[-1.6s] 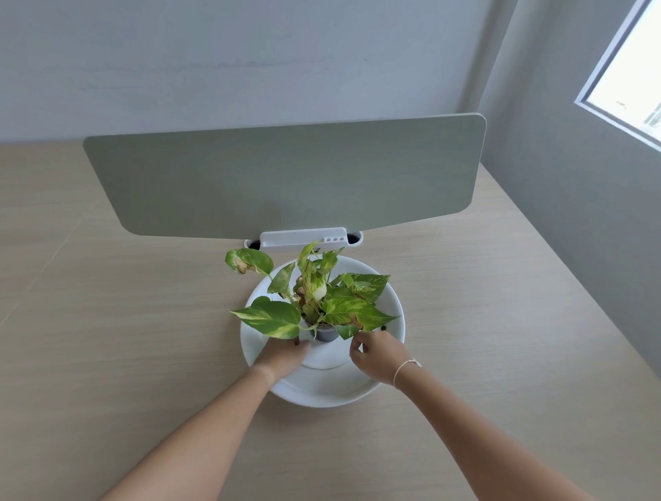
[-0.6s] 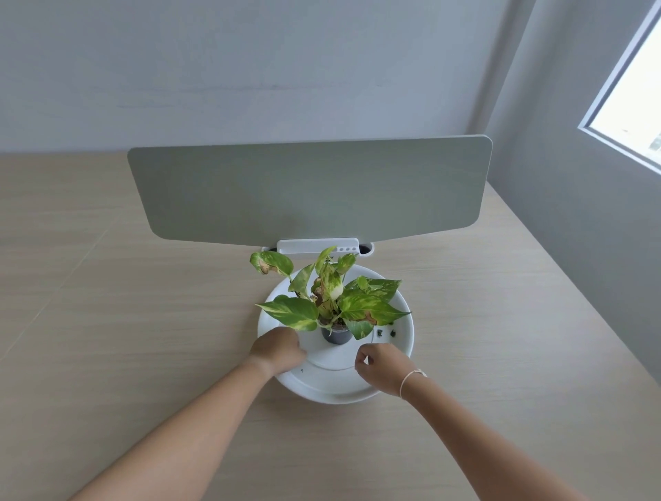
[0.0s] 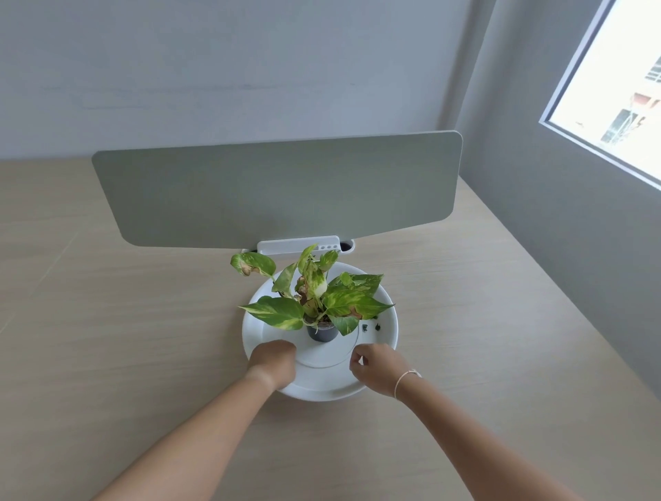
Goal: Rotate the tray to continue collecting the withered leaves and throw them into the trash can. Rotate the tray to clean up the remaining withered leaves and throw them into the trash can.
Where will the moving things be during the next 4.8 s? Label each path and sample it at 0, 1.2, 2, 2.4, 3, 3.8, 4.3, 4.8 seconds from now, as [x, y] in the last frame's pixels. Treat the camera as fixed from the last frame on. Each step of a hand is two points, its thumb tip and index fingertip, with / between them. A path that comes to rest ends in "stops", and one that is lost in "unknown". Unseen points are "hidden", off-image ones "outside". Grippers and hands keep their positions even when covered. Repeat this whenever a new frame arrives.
bunch of withered leaf scraps: [371, 326] [371, 326] [371, 326] [371, 326] [371, 326] [371, 326] [368, 342] [372, 356]
left hand: [281, 357]/[282, 359] [572, 476]/[571, 466] outside outside [510, 428]/[523, 430] [279, 379]/[276, 384] [275, 393]/[266, 364] [268, 366]/[265, 338]
right hand: [357, 361]/[352, 368] outside outside outside [585, 448]/[574, 448] [375, 380]/[369, 376] [337, 403]/[333, 396] [379, 386]/[379, 377]

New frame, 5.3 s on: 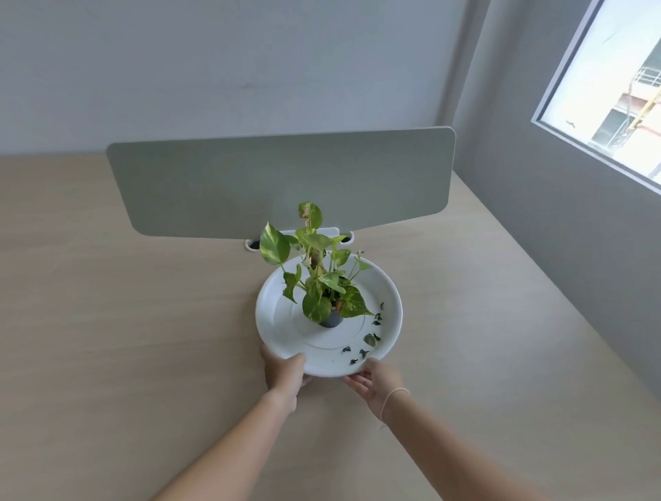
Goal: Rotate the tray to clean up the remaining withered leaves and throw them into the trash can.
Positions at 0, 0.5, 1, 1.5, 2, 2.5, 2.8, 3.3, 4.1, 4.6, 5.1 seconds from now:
bunch of withered leaf scraps: [369, 341] [364, 347] [355, 360] [344, 361] [344, 361] [349, 363] [350, 362] [350, 362] hidden hidden hidden
left hand: [301, 359]/[285, 340] [292, 360]/[280, 333] [286, 348]/[277, 322] [279, 341]/[290, 320] [314, 349]/[307, 351] [350, 363]/[328, 344] [336, 359]/[342, 354] [329, 353]/[339, 356] [307, 342]/[316, 344] [305, 343]/[313, 344] [309, 343]/[319, 343]
right hand: [360, 371]/[354, 362] [385, 351]/[378, 350] [393, 356]/[387, 349] [387, 355]/[391, 364] [374, 342]/[380, 336] [362, 352]/[375, 341] [377, 344]/[370, 343] [376, 347]/[367, 351] [347, 360]/[353, 362] [354, 350]/[348, 355] [377, 342]/[368, 342]

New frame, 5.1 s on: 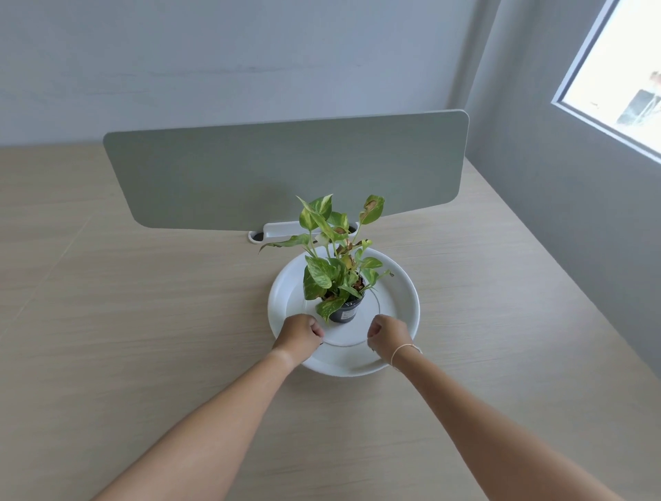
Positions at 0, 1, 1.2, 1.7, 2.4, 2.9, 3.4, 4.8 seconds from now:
round white tray: [344, 312] [344, 312] [344, 312] [344, 312] [344, 312] [344, 311] [341, 308] [310, 308]
small potted pothos plant: [338, 272] [338, 272] [338, 272] [338, 272] [338, 272] [340, 270] [329, 266] [300, 269]
left hand: [311, 338]/[322, 338] [564, 420]/[573, 426] outside outside [504, 360]/[506, 353] [306, 336]/[313, 330] [292, 355]/[295, 339] [254, 307]/[248, 284]
right hand: [382, 337]/[371, 338] outside/[659, 485] outside outside [580, 397]/[569, 385] [411, 327]/[416, 313] [403, 333]/[397, 313] [349, 290]/[359, 262]

